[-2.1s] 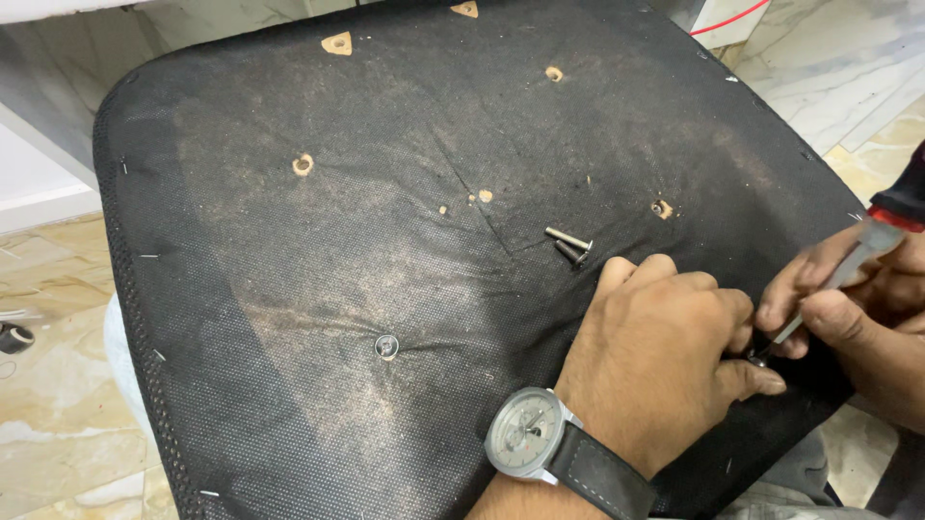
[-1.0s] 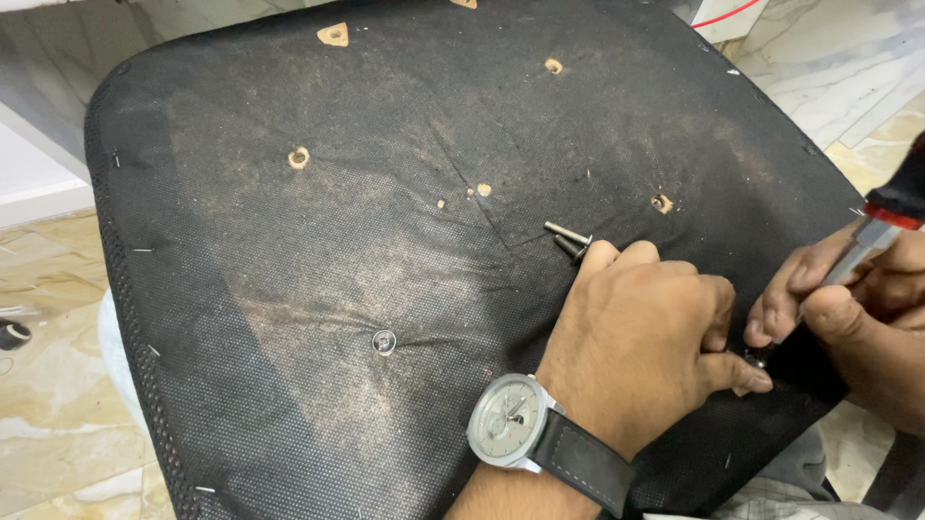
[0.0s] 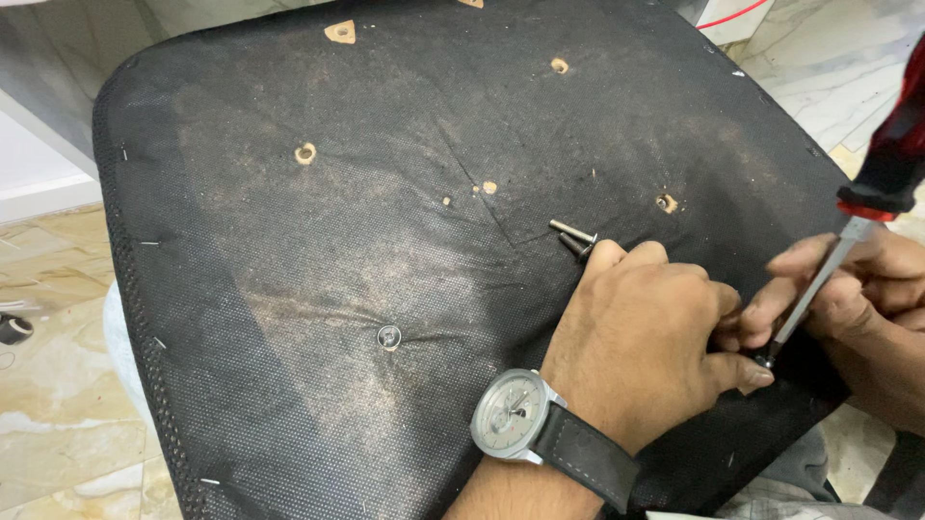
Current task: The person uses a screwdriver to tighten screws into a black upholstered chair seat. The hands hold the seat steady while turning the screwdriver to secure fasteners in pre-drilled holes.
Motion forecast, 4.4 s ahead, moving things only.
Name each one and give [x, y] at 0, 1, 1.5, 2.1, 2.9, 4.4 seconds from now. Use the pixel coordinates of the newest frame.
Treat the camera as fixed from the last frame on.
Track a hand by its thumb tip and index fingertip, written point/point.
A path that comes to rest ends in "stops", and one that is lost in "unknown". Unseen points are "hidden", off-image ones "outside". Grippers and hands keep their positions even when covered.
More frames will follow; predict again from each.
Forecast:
screwdriver with red and black handle: [864, 215] [892, 235] [884, 233] [888, 234] [894, 231] [847, 217]
left hand: [761, 390]/[716, 353] [768, 389]/[722, 356] [774, 389]/[718, 353] [796, 380]/[721, 358] [805, 400]/[715, 361] [786, 380]/[715, 358]
right hand: [826, 284]/[779, 266] [822, 304]/[814, 288] [822, 307]/[816, 290] [841, 287]/[795, 269] [830, 299]/[810, 289] [809, 295]/[813, 297]

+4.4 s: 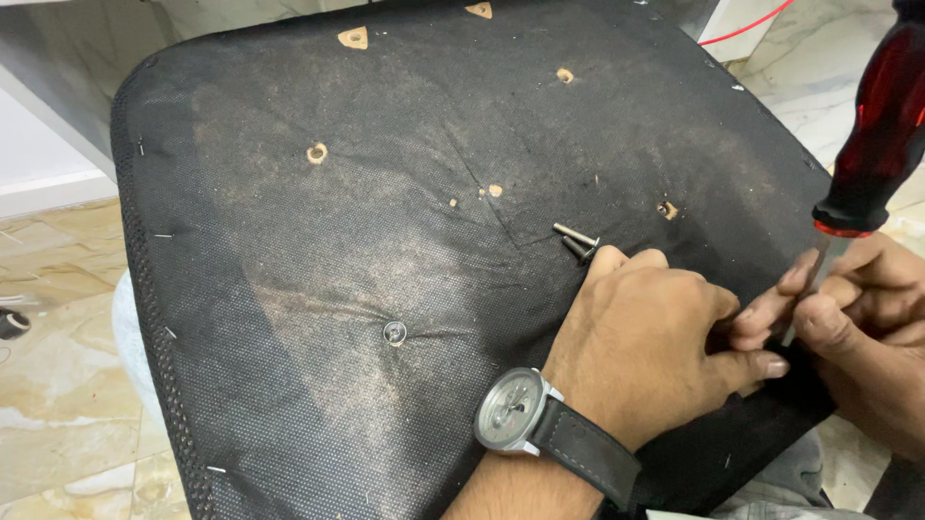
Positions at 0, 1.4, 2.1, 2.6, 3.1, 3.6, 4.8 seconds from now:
screwdriver with red and black handle: [843, 228] [864, 205] [837, 196] [831, 207] [841, 203] [848, 209] [870, 218]
left hand: [784, 383]/[715, 361] [780, 378]/[704, 350] [783, 378]/[704, 345] [776, 381]/[694, 352] [783, 375]/[704, 351] [773, 373]/[698, 345] [789, 388]/[722, 383]
right hand: [806, 303]/[809, 305] [820, 277]/[787, 273] [800, 267]/[790, 273] [790, 280]/[759, 283] [799, 287]/[789, 282] [806, 279]/[772, 277] [814, 292]/[808, 277]

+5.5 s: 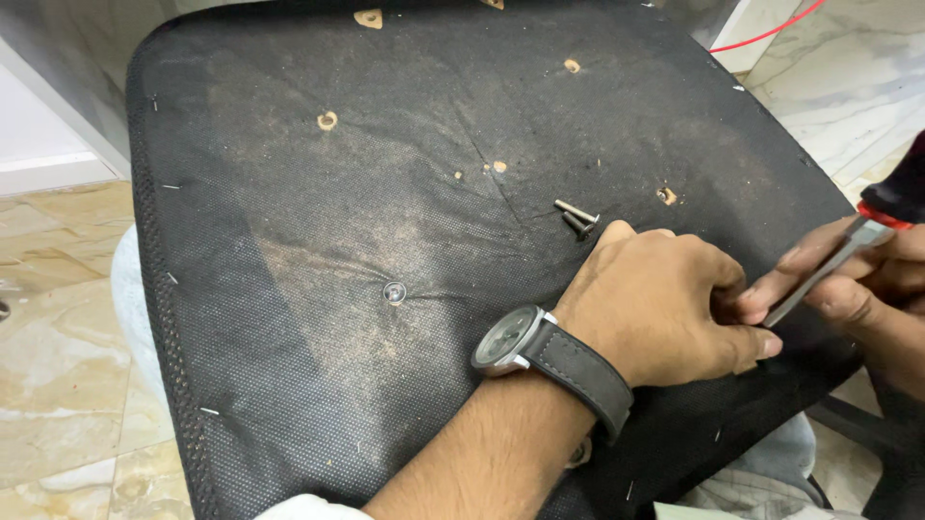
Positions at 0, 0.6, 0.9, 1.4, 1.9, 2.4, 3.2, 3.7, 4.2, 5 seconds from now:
screwdriver with red and black handle: [877, 224] [902, 239] [896, 240] [910, 243] [899, 233] [897, 225] [892, 225] [899, 231] [902, 239] [916, 237]
left hand: [779, 355]/[718, 330] [792, 366]/[735, 335] [794, 364]/[738, 337] [787, 363]/[730, 338] [786, 368]/[735, 331] [784, 367]/[739, 325] [788, 380]/[723, 349] [773, 371]/[726, 340] [792, 372]/[736, 347] [828, 354]/[756, 338]
right hand: [830, 285]/[801, 262] [825, 299]/[806, 277] [834, 292]/[802, 279] [832, 292]/[822, 276] [845, 283]/[808, 274] [844, 277]/[808, 271] [827, 287]/[809, 283] [848, 286]/[803, 268] [837, 293]/[822, 269] [834, 276]/[820, 265]

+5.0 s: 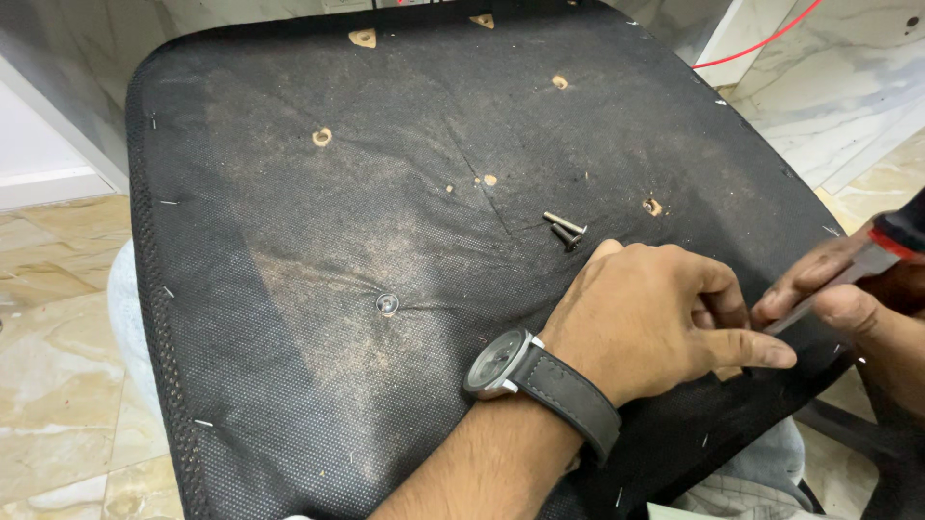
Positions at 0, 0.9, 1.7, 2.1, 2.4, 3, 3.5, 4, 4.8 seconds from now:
screwdriver with red and black handle: [885, 251] [851, 233] [859, 232] [857, 234] [870, 247] [872, 270] [885, 273] [879, 290] [883, 287]
left hand: [797, 363]/[733, 348] [765, 356]/[726, 347] [762, 360]/[724, 353] [759, 366]/[727, 342] [756, 368]/[724, 347] [761, 371]/[726, 339] [763, 380]/[736, 343] [753, 384]/[737, 340] [757, 369]/[732, 336]
right hand: [810, 288]/[797, 277] [811, 291]/[777, 279] [806, 290]/[788, 273] [817, 290]/[784, 270] [806, 296]/[798, 277] [811, 315]/[801, 285] [823, 314]/[797, 303] [808, 337]/[783, 321] [810, 321]/[798, 300]

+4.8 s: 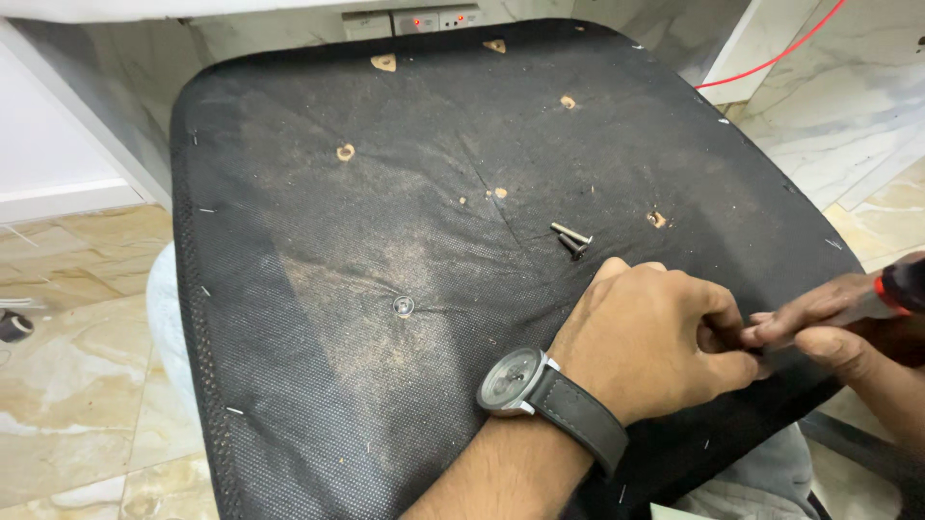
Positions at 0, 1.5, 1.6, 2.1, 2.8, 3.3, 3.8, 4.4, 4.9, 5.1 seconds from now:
screwdriver with red and black handle: [880, 298] [885, 268] [882, 268] [875, 269] [864, 294] [864, 276] [860, 271] [859, 287] [867, 265] [862, 269]
left hand: [753, 375]/[730, 343] [759, 387]/[723, 358] [765, 384]/[746, 345] [766, 397]/[734, 357] [743, 374]/[750, 338] [762, 374]/[728, 352] [765, 372]/[727, 349] [764, 370]/[735, 347] [754, 369]/[728, 349] [744, 368]/[729, 342]
right hand: [810, 331]/[798, 311] [821, 309]/[801, 301] [820, 307]/[802, 303] [817, 313]/[798, 303] [806, 330]/[781, 317] [826, 310]/[790, 305] [803, 315]/[774, 309] [808, 320]/[786, 312] [814, 304]/[788, 295] [806, 318]/[791, 297]

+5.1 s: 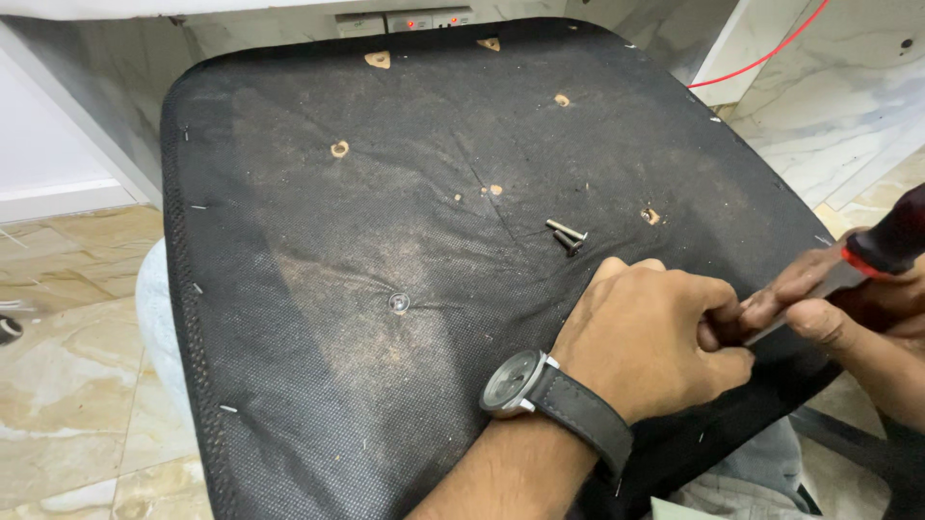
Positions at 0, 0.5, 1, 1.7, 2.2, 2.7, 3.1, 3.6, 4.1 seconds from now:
screwdriver with red and black handle: [856, 266] [850, 277] [851, 276] [860, 264] [832, 245] [789, 223] [857, 260] [857, 266] [862, 271]
right hand: [801, 315]/[785, 294] [796, 319]/[775, 302] [780, 325]/[773, 315] [804, 304]/[781, 288] [801, 296]/[775, 279] [765, 294]/[770, 281] [813, 294]/[791, 293] [813, 295]/[776, 291] [802, 308]/[782, 296]

